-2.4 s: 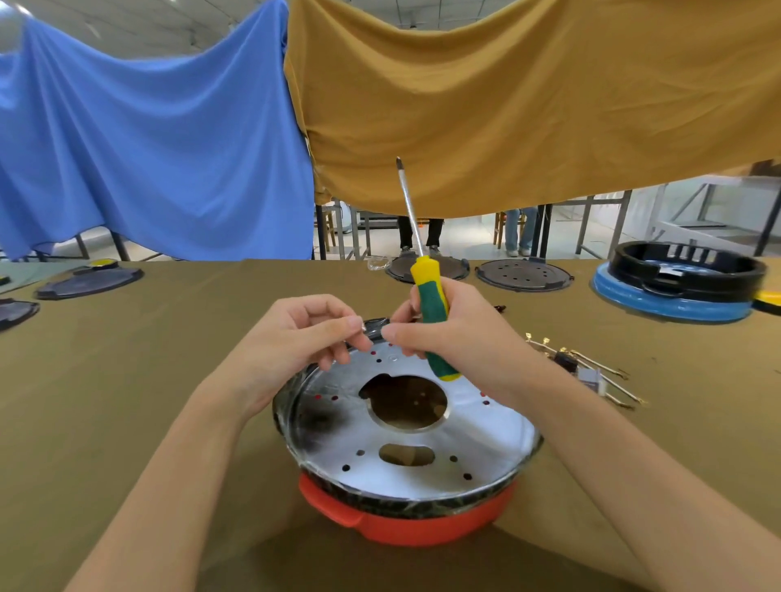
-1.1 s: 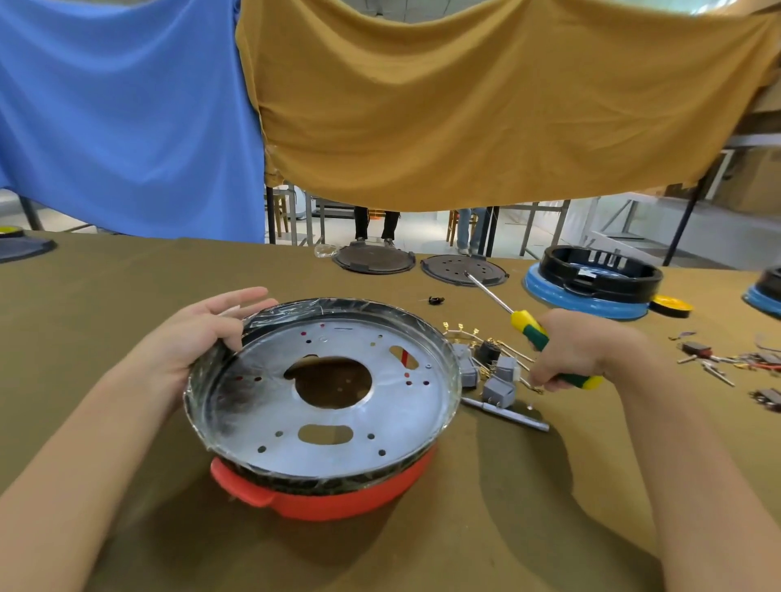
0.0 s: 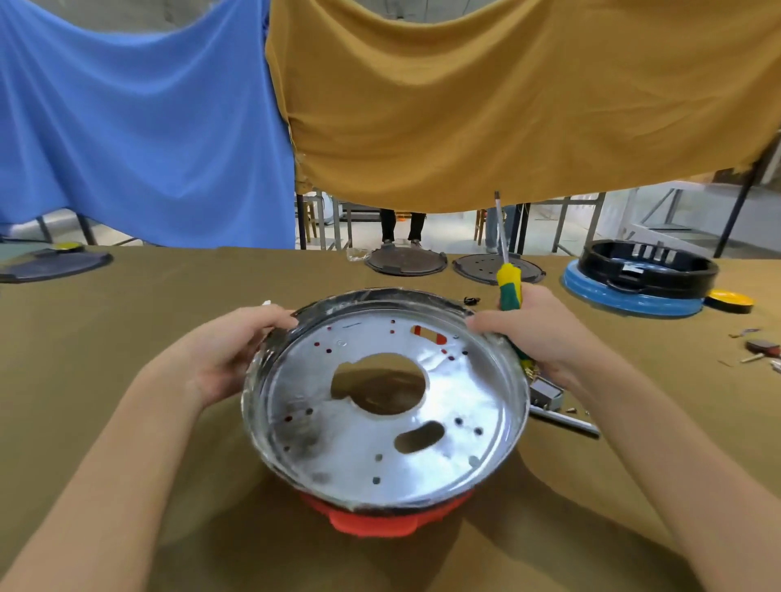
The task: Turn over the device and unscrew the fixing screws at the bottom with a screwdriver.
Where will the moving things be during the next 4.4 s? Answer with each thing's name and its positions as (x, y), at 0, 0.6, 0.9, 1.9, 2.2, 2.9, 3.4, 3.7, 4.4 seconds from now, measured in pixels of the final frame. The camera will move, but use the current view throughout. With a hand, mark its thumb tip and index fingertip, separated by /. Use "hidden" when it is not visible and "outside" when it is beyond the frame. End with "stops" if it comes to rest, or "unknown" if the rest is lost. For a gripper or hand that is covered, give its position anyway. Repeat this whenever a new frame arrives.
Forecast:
red cooker base with perforated metal plate: (384, 405) (367, 401) (401, 424) stops
green and yellow screwdriver: (510, 283) (492, 302) (496, 291) (420, 231) (413, 251) (407, 256) (410, 255) (400, 255) (384, 252)
left hand: (296, 329)/(313, 336) (287, 340)/(311, 328) (302, 348)/(321, 355) (327, 343)/(344, 321) (311, 341)/(351, 325) (308, 347)/(343, 337) (309, 341)/(338, 337) stops
right hand: (462, 326)/(495, 318) (447, 338)/(469, 344) (453, 339)/(480, 326) (435, 159)/(448, 163) (410, 179)/(421, 178) (404, 185)/(415, 183) (409, 186)/(420, 184) (385, 192)/(402, 181) (347, 181)/(399, 191)

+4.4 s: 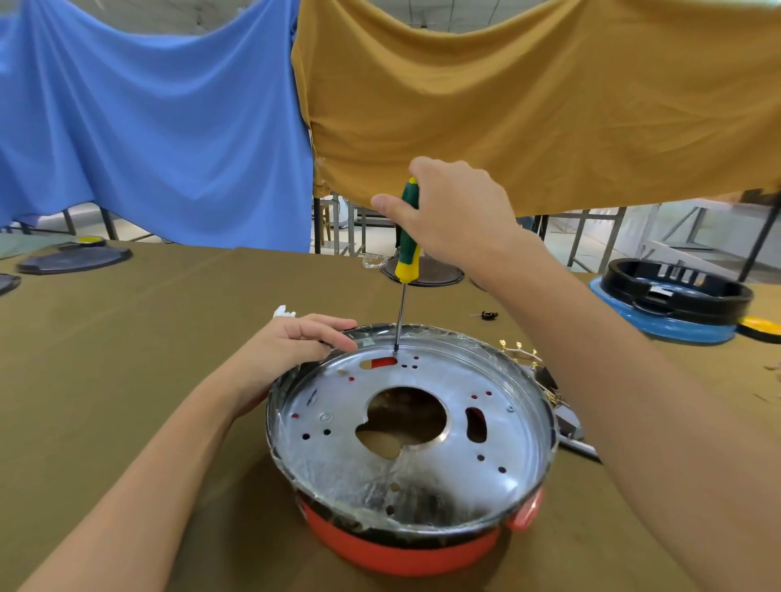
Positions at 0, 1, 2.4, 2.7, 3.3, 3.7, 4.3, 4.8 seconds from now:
right hand: (374, 191)/(427, 203) (399, 211)/(403, 209) (379, 214)/(425, 199) (403, 230)/(396, 222) (400, 223)/(403, 212) (372, 205)/(416, 200) (383, 203)/(431, 204) (383, 204)/(428, 202)

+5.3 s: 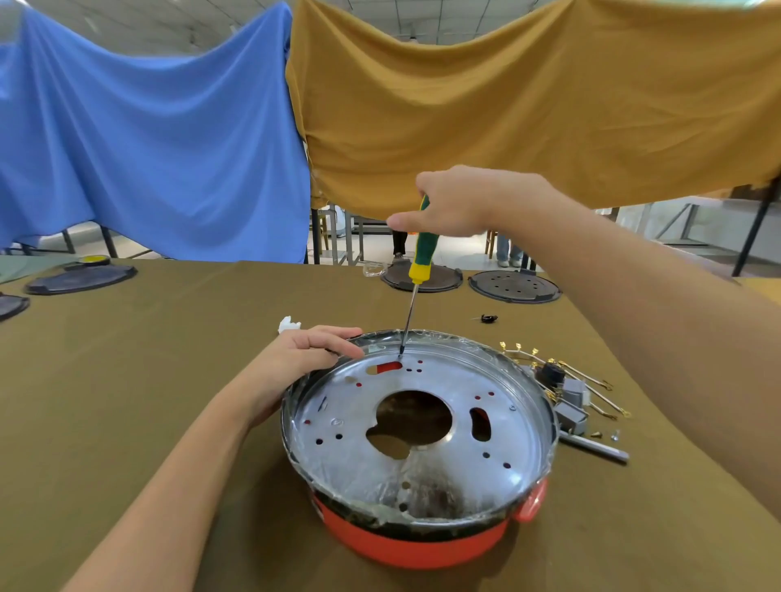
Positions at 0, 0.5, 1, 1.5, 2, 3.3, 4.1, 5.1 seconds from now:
green and yellow screwdriver: (420, 270) (411, 270) (429, 273) (412, 270) (400, 272) (413, 265) (458, 312) (448, 310)
small dark screw: (402, 354) (400, 353) (401, 352) (401, 353) (398, 352) (397, 350) (352, 310) (343, 312)
left hand: (337, 358)/(363, 358) (337, 360)/(363, 359) (336, 360)/(362, 359) (337, 360)/(363, 360) (336, 359)/(363, 359) (335, 360)/(362, 360) (349, 326)/(348, 312) (334, 315)/(342, 315)
right hand: (391, 221)/(432, 212) (374, 225)/(417, 204) (405, 230)/(441, 228) (379, 229)/(415, 223) (355, 223)/(394, 226) (399, 226)/(402, 207) (493, 291)/(497, 295) (486, 300)/(502, 292)

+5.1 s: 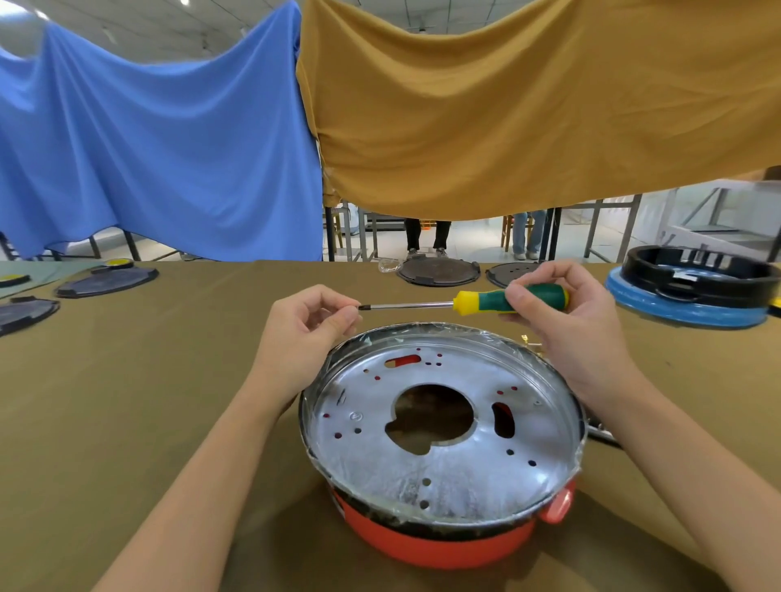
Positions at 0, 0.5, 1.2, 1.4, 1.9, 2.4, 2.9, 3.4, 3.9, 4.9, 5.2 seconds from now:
red cooker base with perforated metal plate: (442, 438) (442, 438) (442, 438) (442, 438) (442, 438) (428, 431) (430, 429) (436, 415) (446, 448) stops
green and yellow screwdriver: (469, 303) (505, 283) (530, 287) (523, 283) (559, 266) (651, 373) (683, 359) (587, 344) (552, 322) (489, 289) (478, 290)
left hand: (353, 311)/(361, 310) (328, 280)/(342, 287) (458, 304)/(456, 309) (499, 295)/(493, 321) (439, 325)/(436, 337) (337, 374)/(370, 368) (333, 372)/(356, 361) (320, 383)/(336, 379) (350, 374)/(350, 388) (363, 362)/(393, 339) (359, 365)/(388, 350)
right hand: (508, 292)/(526, 282) (548, 271)/(536, 290) (502, 309)/(493, 297) (486, 320)/(488, 310) (526, 296)/(525, 296) (665, 414)/(668, 418) (669, 386)/(682, 395) (547, 385)/(549, 390) (518, 357)/(545, 354) (498, 242)/(523, 242) (477, 236)/(497, 234)

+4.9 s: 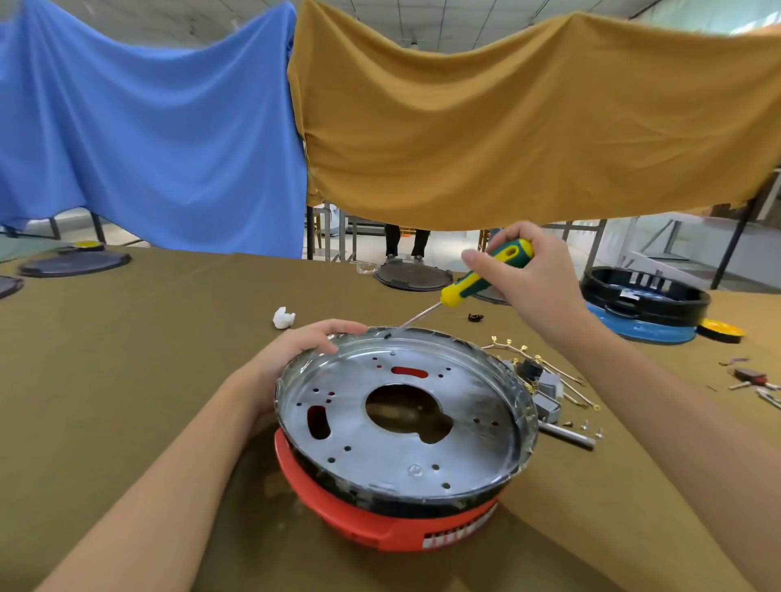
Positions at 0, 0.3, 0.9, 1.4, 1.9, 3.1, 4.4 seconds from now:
green and yellow screwdriver: (455, 292) (446, 292) (442, 290) (437, 290) (406, 274) (413, 274) (400, 274)
right hand: (465, 251)/(487, 252) (448, 244)/(465, 243) (445, 241)/(464, 240) (435, 243)/(454, 239) (380, 212)/(420, 216) (380, 236)/(434, 232) (397, 244)/(397, 236)

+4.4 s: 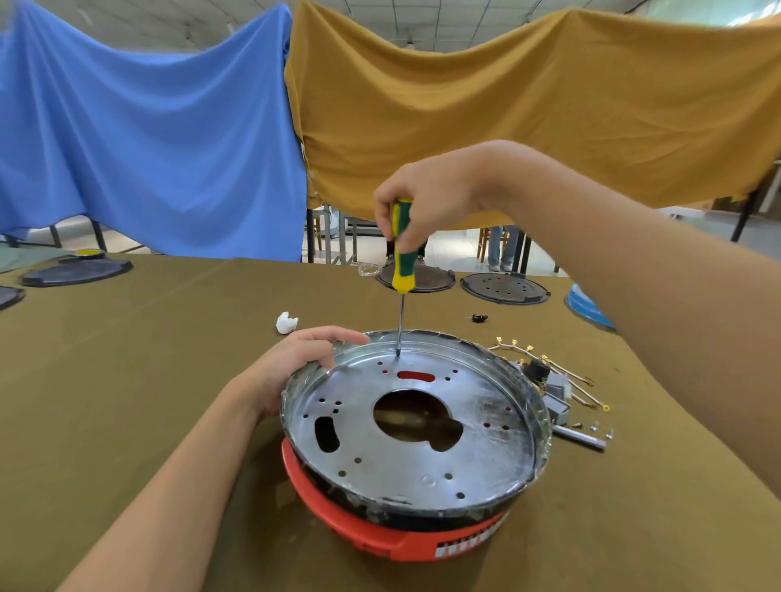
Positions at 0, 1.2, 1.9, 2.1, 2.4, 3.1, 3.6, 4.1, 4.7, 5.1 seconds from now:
green and yellow screwdriver: (404, 277) (414, 274) (401, 276) (400, 275) (401, 275) (419, 273) stops
right hand: (401, 247)/(400, 239) (383, 242)/(417, 234) (403, 238)/(395, 237) (368, 242)/(381, 230) (404, 242)/(390, 238) (384, 224)/(422, 227) (383, 221)/(421, 223) (379, 222)/(410, 224) (416, 245)/(396, 228) (400, 246)/(400, 228)

